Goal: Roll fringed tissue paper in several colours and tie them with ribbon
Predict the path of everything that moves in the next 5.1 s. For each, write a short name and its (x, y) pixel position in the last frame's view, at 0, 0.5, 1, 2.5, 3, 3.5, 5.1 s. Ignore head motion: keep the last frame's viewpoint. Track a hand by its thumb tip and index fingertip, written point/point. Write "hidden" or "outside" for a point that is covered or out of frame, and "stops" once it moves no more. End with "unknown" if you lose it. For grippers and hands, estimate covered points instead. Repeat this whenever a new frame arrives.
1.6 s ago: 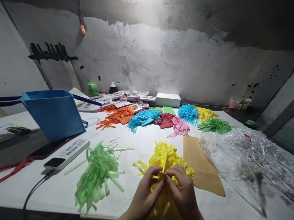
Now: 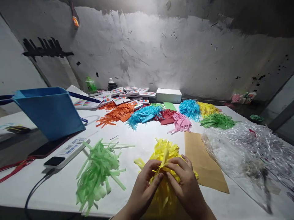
folded stack of yellow fringed tissue paper: (164, 166) (166, 167) (167, 167) (151, 132) (199, 115) (197, 120) (197, 120)
yellow fringed tissue sheet: hidden hidden hidden hidden hidden (215, 174) (185, 186)
left hand: (163, 173)/(164, 168) (163, 174)/(167, 169) (165, 173)/(167, 168) (159, 111)/(155, 110) (204, 107)/(203, 104) (212, 166)/(217, 167) (195, 213)/(197, 217)
right hand: (169, 172)/(163, 171) (167, 172)/(167, 178) (172, 169)/(168, 173) unknown

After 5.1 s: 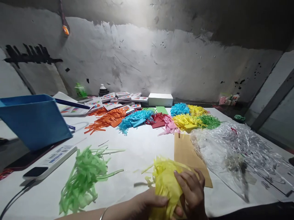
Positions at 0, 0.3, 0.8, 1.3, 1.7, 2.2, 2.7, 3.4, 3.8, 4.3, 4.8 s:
yellow fringed tissue sheet: (168, 183) (193, 168) (153, 179) (157, 184) (152, 184) (156, 186) (156, 181) (156, 178) (152, 175) (154, 179) (153, 182)
left hand: (173, 206)/(177, 210) (174, 186)/(175, 184) (129, 180)/(136, 169) (149, 199)/(151, 202) (146, 198)/(151, 203) (145, 195)/(150, 202) (146, 176)/(146, 183) (145, 173)/(144, 178) (143, 174)/(145, 178) (149, 182)/(150, 182) (144, 187)/(144, 191)
right hand: (185, 185)/(176, 173) (215, 174)/(208, 162) (165, 196)/(158, 196) (170, 202)/(166, 204) (159, 198)/(152, 193) (177, 197)/(177, 181) (166, 179)/(165, 185) (177, 173)/(173, 163) (150, 182)/(142, 176) (160, 182)/(155, 177) (161, 183)/(159, 189)

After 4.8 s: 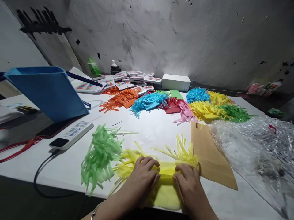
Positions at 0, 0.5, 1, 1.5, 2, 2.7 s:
yellow fringed tissue sheet: (167, 170) (166, 171) (167, 171) (169, 174) (168, 173) (172, 175)
left hand: (158, 173)/(158, 177) (156, 169)/(154, 173) (163, 170)/(162, 177) (158, 171)/(159, 175) (165, 174)/(163, 178) (162, 173)/(163, 176)
right hand: (177, 174)/(174, 179) (177, 170)/(171, 172) (171, 175)/(168, 180) (181, 175)/(177, 181) (170, 175)/(169, 181) (182, 176)/(179, 183)

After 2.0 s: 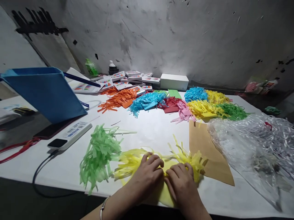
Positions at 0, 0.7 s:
right hand: (168, 173)/(167, 179) (179, 173)/(177, 180)

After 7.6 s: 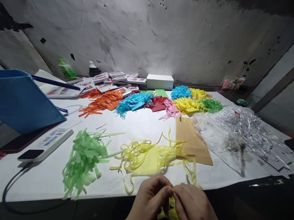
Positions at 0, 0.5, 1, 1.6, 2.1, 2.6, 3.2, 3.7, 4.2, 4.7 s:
yellow fringed tissue sheet: (172, 200) (173, 200) (173, 202) (172, 202) (169, 205) (148, 194) (84, 158) stops
yellow fringed tissue sheet: (151, 159) (151, 159) (151, 159) (151, 159) (151, 159) (151, 159) (153, 164) (153, 170) (149, 169) (148, 175)
left hand: (173, 185)/(171, 193) (172, 191)/(173, 197) (174, 193)/(172, 202) (173, 191)/(170, 200) (165, 187)/(166, 197) (129, 169)/(132, 173) (151, 180)/(152, 161) (146, 179)/(150, 184) (129, 157)/(127, 157) (134, 169)/(132, 159)
right hand: (177, 193)/(173, 199) (177, 194)/(174, 202) (177, 198)/(175, 207) (179, 198)/(177, 206) (177, 196)/(172, 199) (163, 191)/(159, 178) (158, 178)/(152, 176) (162, 186)/(156, 186) (162, 169)/(159, 173) (161, 187)/(159, 189)

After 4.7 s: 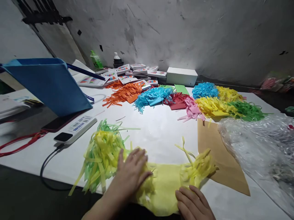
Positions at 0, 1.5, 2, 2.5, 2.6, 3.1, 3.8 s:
yellow fringed tissue sheet: (165, 185) (167, 179) (171, 183) (169, 205) (169, 205) (169, 200) (172, 209)
left hand: (150, 173)/(148, 160) (164, 182)/(167, 189) (160, 172)/(160, 179) (163, 205)/(162, 206) (162, 205)/(163, 208) (158, 191)/(159, 199) (162, 199)/(163, 207)
right hand: (182, 206)/(177, 205) (176, 193)/(169, 186) (184, 185)/(179, 185) (178, 210)/(174, 209) (179, 211)/(175, 212) (184, 197)/(180, 202) (186, 206)/(181, 214)

